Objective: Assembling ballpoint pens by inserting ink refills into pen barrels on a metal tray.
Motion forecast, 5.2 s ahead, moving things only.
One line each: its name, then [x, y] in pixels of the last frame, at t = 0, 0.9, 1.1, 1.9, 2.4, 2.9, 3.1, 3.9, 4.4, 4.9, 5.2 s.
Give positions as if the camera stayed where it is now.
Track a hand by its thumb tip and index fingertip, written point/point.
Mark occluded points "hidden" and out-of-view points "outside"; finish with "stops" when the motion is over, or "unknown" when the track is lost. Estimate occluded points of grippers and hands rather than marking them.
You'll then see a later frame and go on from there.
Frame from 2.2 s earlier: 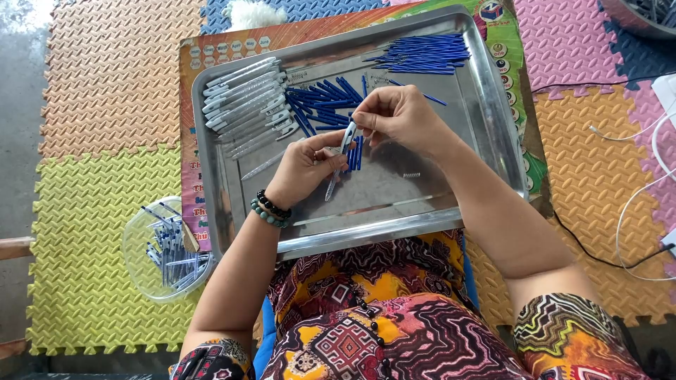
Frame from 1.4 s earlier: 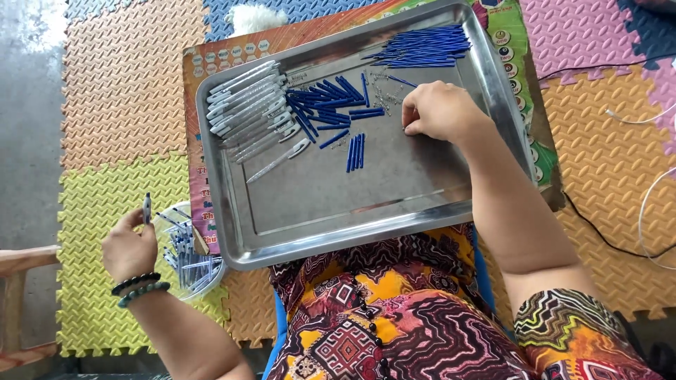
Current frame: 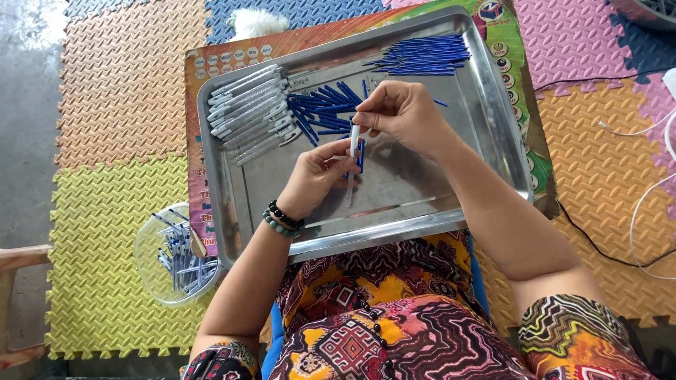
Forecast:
white and clear pen barrel: [352, 165] [346, 168] [343, 170] [344, 175] [348, 183] [348, 181] [347, 179] [345, 177] [332, 165] stops
thin blue ink refill: [438, 102] [411, 101] [413, 111] [350, 97] [346, 115] [336, 140] [331, 168] hidden hidden hidden hidden
left hand: [350, 160]/[354, 140] [343, 166]/[350, 146] [341, 168]/[348, 148] [343, 173]/[344, 133] [349, 181]/[356, 141] [349, 175]/[351, 136] [346, 172]/[346, 134] [343, 166]/[340, 129] [331, 155]/[325, 120] [331, 156]/[330, 126] [331, 156]/[331, 125]
right hand: [356, 119]/[360, 110] [434, 112]/[437, 113] [435, 125]/[439, 126] [365, 70]/[362, 69] [370, 83]/[366, 80] [352, 110]/[359, 105] [350, 118]/[356, 118] [349, 125]/[348, 121] [404, 85]/[401, 81] [391, 92]/[395, 89] [390, 103]/[385, 91]

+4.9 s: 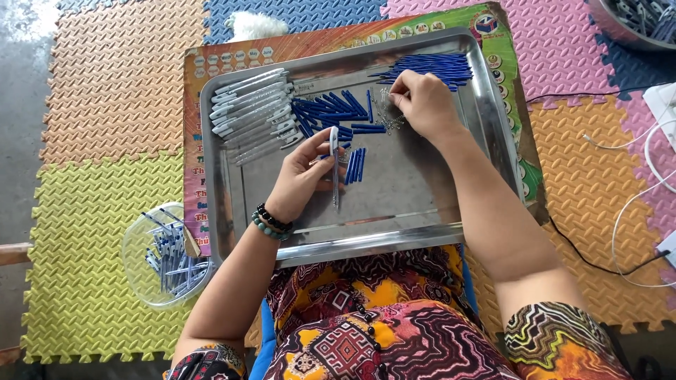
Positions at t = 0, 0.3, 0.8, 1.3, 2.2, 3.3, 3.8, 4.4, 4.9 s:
white and clear pen barrel: [335, 169] [336, 168] [334, 168] [335, 173] [340, 175] [345, 188] [345, 185] stops
blue pen plunger: [370, 106] [370, 106] [370, 106] hidden hidden [355, 125] [353, 123] stops
left hand: [332, 159]/[333, 129] [332, 159]/[334, 128] [332, 159]/[329, 128] [333, 162]/[329, 131] [339, 165]/[336, 132] [347, 181]/[350, 146] [346, 176]/[349, 145] [345, 170]/[348, 147] [346, 169]/[349, 146]
right hand: [394, 98]/[397, 96] [392, 109]/[388, 97] [369, 104]/[369, 101] [381, 110]/[379, 104] [367, 112]/[358, 108] [351, 142]/[347, 110] [350, 138]/[347, 105] stops

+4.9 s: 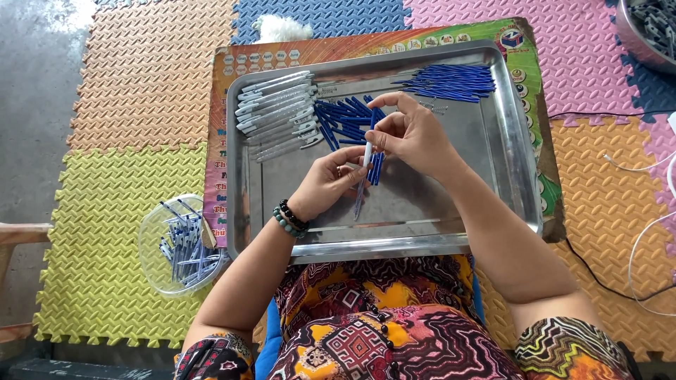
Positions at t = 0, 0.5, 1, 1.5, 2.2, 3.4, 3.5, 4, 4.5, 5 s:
right hand: [368, 137]/[371, 104] [370, 137]/[371, 104] [370, 136]/[372, 105] [369, 137]/[371, 103] [367, 138]/[371, 103] [374, 126]/[373, 103] [374, 125]/[375, 104] [375, 124]/[371, 104] [378, 119]/[374, 116] [372, 128]/[367, 133]

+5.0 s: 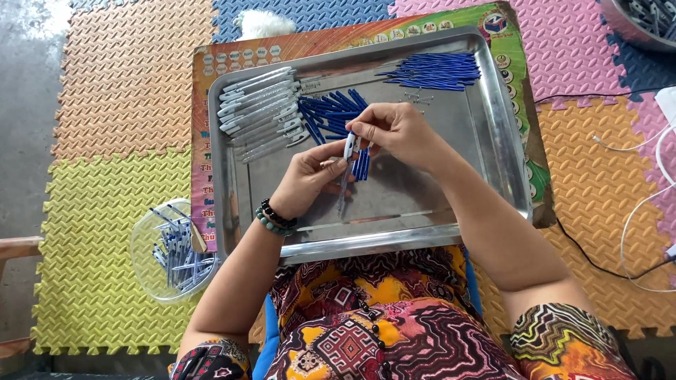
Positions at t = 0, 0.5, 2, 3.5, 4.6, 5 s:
white and clear pen barrel: hidden hidden [262, 144] [335, 154] stops
thin blue ink refill: hidden hidden hidden [393, 107] [364, 108] [364, 114]
left hand: [343, 163]/[348, 141] [331, 155]/[336, 134] [275, 159]/[274, 147] [341, 153]/[336, 130] [343, 162]/[345, 128] [342, 164]/[343, 130]
right hand: [356, 126]/[352, 131] [372, 103]/[369, 91] [388, 99]/[390, 92] [403, 103]/[405, 99] [371, 103]/[370, 102] [369, 108]/[366, 106]

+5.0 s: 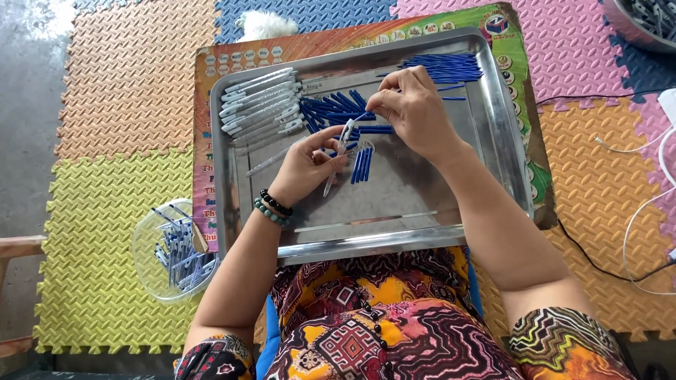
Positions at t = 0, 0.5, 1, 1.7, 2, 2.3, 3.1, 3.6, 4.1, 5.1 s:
white and clear pen barrel: [337, 158] [330, 155] [335, 156] [344, 173] [347, 180] [348, 179] [350, 182] [350, 182] [349, 176] [343, 162]
thin blue ink refill: [365, 113] [368, 111] [369, 120] [369, 122] [370, 119] [372, 109] [377, 111] [377, 111] [380, 106] [353, 129]
left hand: [343, 163]/[344, 129] [340, 156]/[342, 135] [341, 158]/[343, 140] [346, 171]/[351, 136] [346, 177]/[353, 134] [346, 175]/[353, 132] [350, 181]/[360, 137] [350, 179]/[356, 135] [351, 174]/[357, 139] [345, 160]/[348, 128]
right hand: [371, 107]/[368, 105] [375, 106]/[374, 105] [373, 113]/[370, 111] [371, 118]/[367, 115] [366, 124]/[359, 113] [364, 117]/[375, 73] [377, 105]/[384, 74] [377, 100]/[386, 72] [386, 95]/[385, 69] [364, 104]/[364, 103]

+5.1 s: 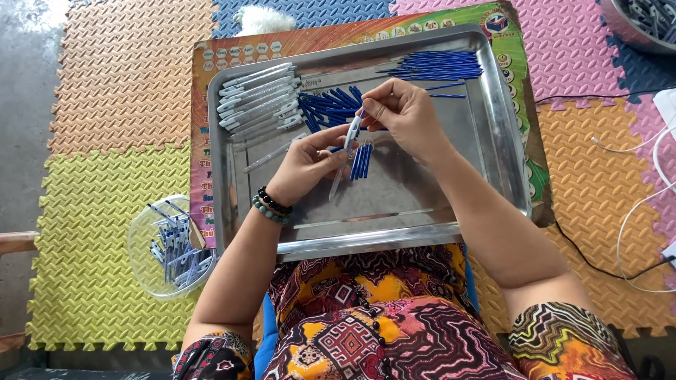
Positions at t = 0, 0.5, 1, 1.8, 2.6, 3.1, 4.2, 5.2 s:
white and clear pen barrel: [343, 158] [346, 156] [346, 152] [346, 149] [344, 166] [349, 169] [360, 190] [329, 143]
thin blue ink refill: [354, 126] [353, 135] [349, 142] [349, 140] [377, 123] [396, 111] [399, 122] hidden
left hand: [345, 156]/[348, 124] [342, 153]/[348, 124] [341, 147]/[346, 120] [342, 146]/[348, 117] [342, 162]/[347, 121] [346, 168]/[353, 126] [357, 192]/[378, 152] [324, 141]/[314, 96]
right hand: [365, 100]/[365, 99] [366, 98]/[365, 97] [365, 99]/[362, 97] [368, 90]/[369, 94] [398, 110]/[397, 106] [355, 113]/[358, 111] [427, 61]/[395, 72] [372, 168]/[370, 165]

